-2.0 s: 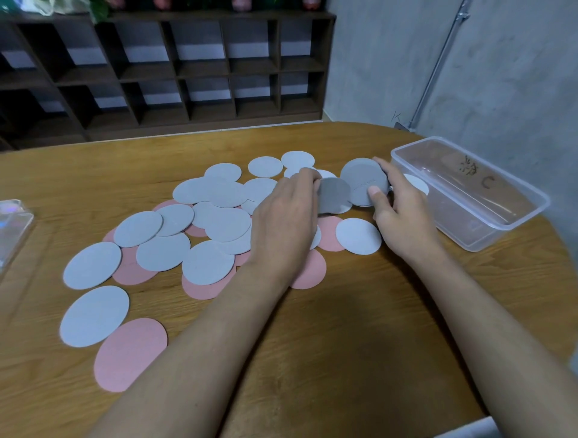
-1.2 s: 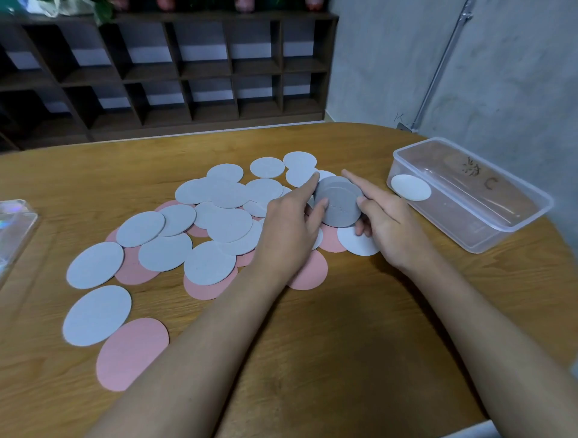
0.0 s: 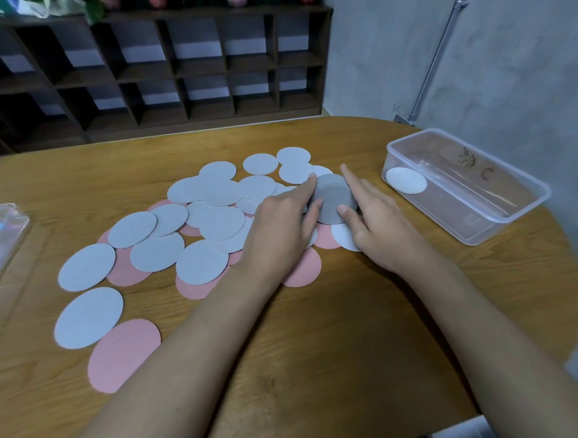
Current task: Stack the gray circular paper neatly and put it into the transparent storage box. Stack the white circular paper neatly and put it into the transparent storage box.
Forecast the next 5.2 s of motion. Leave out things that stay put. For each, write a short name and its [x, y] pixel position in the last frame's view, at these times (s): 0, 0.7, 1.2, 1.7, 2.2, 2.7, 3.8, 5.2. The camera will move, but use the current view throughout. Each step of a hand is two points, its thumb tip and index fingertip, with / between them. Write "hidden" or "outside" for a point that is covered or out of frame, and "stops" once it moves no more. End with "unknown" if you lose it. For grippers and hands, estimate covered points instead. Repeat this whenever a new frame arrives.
stack of gray paper circles: [332, 199] [260, 222] [40, 274] outside outside outside outside outside
stack of white paper circles: [201, 262] [201, 262] [201, 262] [201, 262] [201, 262] [201, 262] [201, 262] [205, 238]
left hand: [318, 198]/[314, 170] [230, 241]/[224, 213] outside outside outside outside [86, 251]/[95, 236] [151, 249]/[150, 241]
right hand: [340, 205]/[342, 164] [269, 230]/[263, 207] outside outside outside outside [149, 237]/[146, 214] [211, 235]/[206, 230]

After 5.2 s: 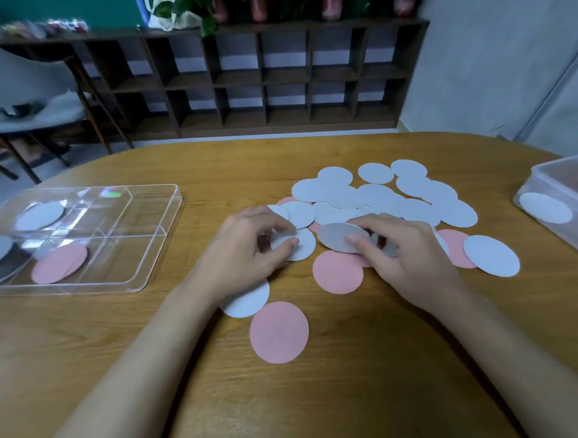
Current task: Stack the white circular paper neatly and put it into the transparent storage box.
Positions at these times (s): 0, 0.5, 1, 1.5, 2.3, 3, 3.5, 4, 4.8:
stack of white paper circles: [343, 238] [354, 225] [347, 230] [342, 235] [347, 230] [350, 226] [352, 226] [352, 229] [338, 238]
white paper circle: [294, 244] [296, 232] [319, 229] hidden hidden hidden hidden hidden hidden
white paper circle: [274, 215] [274, 215] [274, 215] [273, 221] [312, 230] hidden hidden hidden hidden
white paper circle: [297, 214] [297, 214] [297, 214] [297, 214] [297, 214] [300, 215] [301, 227] [321, 230] hidden
white paper circle: [222, 251] [222, 251] [222, 251] [222, 251] [222, 251] [222, 251] [222, 251] [222, 251] [241, 243]
left hand: [298, 240]/[294, 232] [302, 237]/[300, 242] [296, 224]/[300, 223] [296, 232]/[284, 212] [297, 221]/[301, 224] [301, 243]/[294, 212] [300, 240]/[296, 232] [298, 226]/[304, 233] [276, 253]/[256, 224]
right hand: [355, 235]/[347, 230] [364, 221]/[360, 215] [361, 224]/[348, 209] [354, 230]/[346, 215] [363, 223]/[348, 212] [363, 220]/[355, 205] [365, 220]/[359, 204] [362, 222]/[351, 211] [348, 240]/[339, 218]

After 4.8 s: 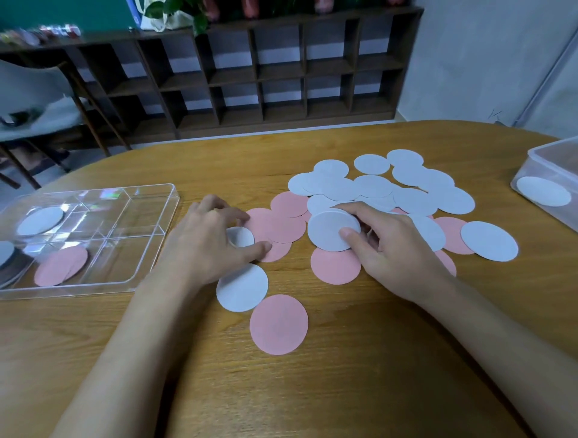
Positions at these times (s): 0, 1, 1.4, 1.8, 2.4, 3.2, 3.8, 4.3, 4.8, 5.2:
stack of white paper circles: [333, 229] [332, 231] [321, 234] [324, 238] [326, 234] [329, 231] [317, 229] [323, 227] [361, 217] [438, 196]
white paper circle: [237, 238] [290, 233] hidden hidden hidden hidden hidden hidden hidden hidden
white paper circle: [242, 287] [242, 287] [242, 287] [242, 287] [246, 294] [316, 236] hidden hidden hidden hidden
left hand: [272, 247]/[252, 220] [277, 224]/[275, 223] [310, 237]/[299, 234] [282, 287]/[286, 265] [268, 300]/[270, 274] [308, 238]/[302, 217] [303, 222]/[304, 227] [299, 225]/[307, 210] [312, 231]/[314, 218] [385, 243]/[382, 220]
right hand: [344, 231]/[334, 210] [341, 231]/[327, 204] [335, 231]/[321, 207] [336, 237]/[320, 210] [338, 234]/[325, 211] [347, 223]/[326, 206] [328, 236]/[324, 184] [341, 230]/[326, 190] [376, 214]/[361, 191] [455, 197]/[442, 175]

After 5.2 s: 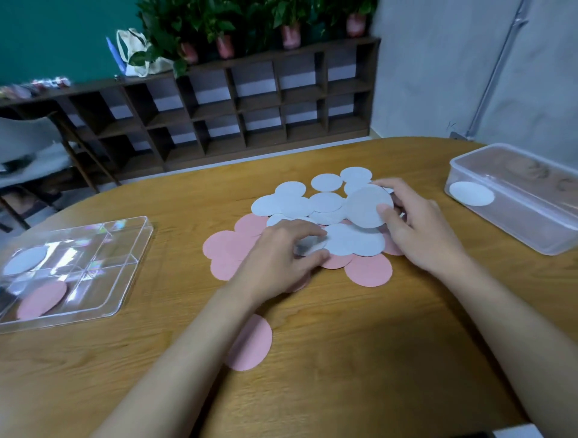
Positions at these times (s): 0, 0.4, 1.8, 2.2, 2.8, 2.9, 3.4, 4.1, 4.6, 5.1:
stack of white paper circles: [368, 207] [355, 214] [335, 221] [338, 216] [332, 217] [331, 220] [319, 229] [335, 218] stops
white paper circle: [310, 243] [305, 238] [306, 246] [306, 246] [309, 229] [311, 232] hidden hidden hidden hidden
white paper circle: [281, 220] [281, 220] [281, 220] [281, 220] hidden hidden hidden [289, 225] [291, 220] [300, 221]
left hand: [328, 251]/[326, 232] [323, 251]/[311, 239] [319, 252]/[309, 230] [326, 263]/[310, 240] [300, 226]/[305, 229] [301, 224]/[302, 223] [306, 220]/[301, 208] [297, 238]/[284, 219] [282, 222]/[284, 231] [281, 208]/[286, 215]
right hand: [382, 206]/[369, 189] [367, 213]/[357, 196] [345, 215]/[331, 195] [350, 211]/[337, 193] [345, 212]/[328, 191] [344, 213]/[324, 194] [328, 225]/[317, 200] [343, 216]/[333, 194] [345, 214]/[331, 192] [346, 212]/[331, 191]

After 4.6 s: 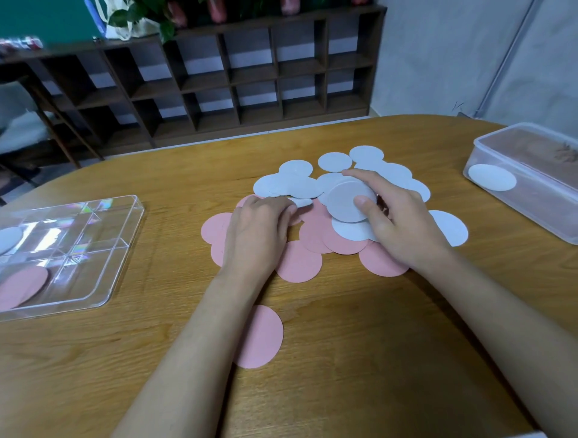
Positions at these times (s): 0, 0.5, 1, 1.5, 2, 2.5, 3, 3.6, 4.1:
stack of white paper circles: [350, 200] [352, 198] [344, 204] [340, 207] [373, 181] [365, 188] [356, 196] [350, 201] [342, 207]
white paper circle: [297, 202] [310, 204] [330, 211] hidden hidden hidden hidden hidden hidden
white paper circle: [351, 229] [351, 229] [351, 229] [351, 229] [351, 223] [353, 238] [363, 233] [335, 205] hidden
pink paper circle: [345, 242] [345, 242] [345, 242] [345, 242] [345, 242] [347, 248] [348, 254] [336, 282] [336, 282]
left hand: [290, 205]/[291, 215] [292, 189]/[296, 197] [314, 203]/[311, 186] [324, 207]/[318, 199] [356, 254]/[354, 214] [357, 253]/[347, 244] [348, 230]/[346, 231] [312, 194]/[317, 196] [319, 200]/[314, 203]
right hand: [361, 196]/[346, 172] [362, 195]/[347, 171] [359, 197]/[337, 175] [352, 208]/[336, 178] [383, 184]/[375, 157] [376, 190]/[367, 164] [366, 197]/[353, 171] [366, 197]/[342, 175] [348, 202]/[337, 172]

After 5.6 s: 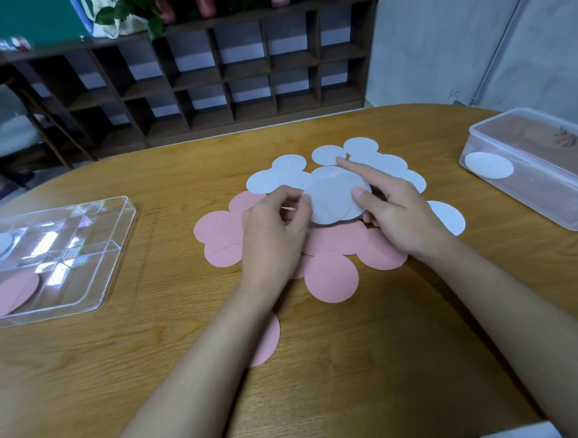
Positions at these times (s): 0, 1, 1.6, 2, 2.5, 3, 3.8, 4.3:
stack of white paper circles: [345, 193] [360, 179] [355, 184] [352, 185] [332, 198] [329, 204] [284, 223] [71, 244]
white paper circle: [295, 182] [296, 183] [300, 205] [301, 196] [330, 202] hidden hidden hidden
left hand: [303, 197]/[310, 202] [320, 217]/[305, 184] [310, 215]/[303, 199] [283, 185]/[283, 192] [316, 200]/[311, 182] [321, 207]/[311, 178] [268, 232]/[265, 212] [47, 255]/[34, 240]
right hand: [358, 186]/[340, 155] [371, 178]/[362, 152] [364, 182]/[355, 155] [363, 183]/[352, 156] [357, 186]/[331, 168] [334, 208]/[337, 162] [298, 224]/[291, 202] [79, 236]/[88, 216]

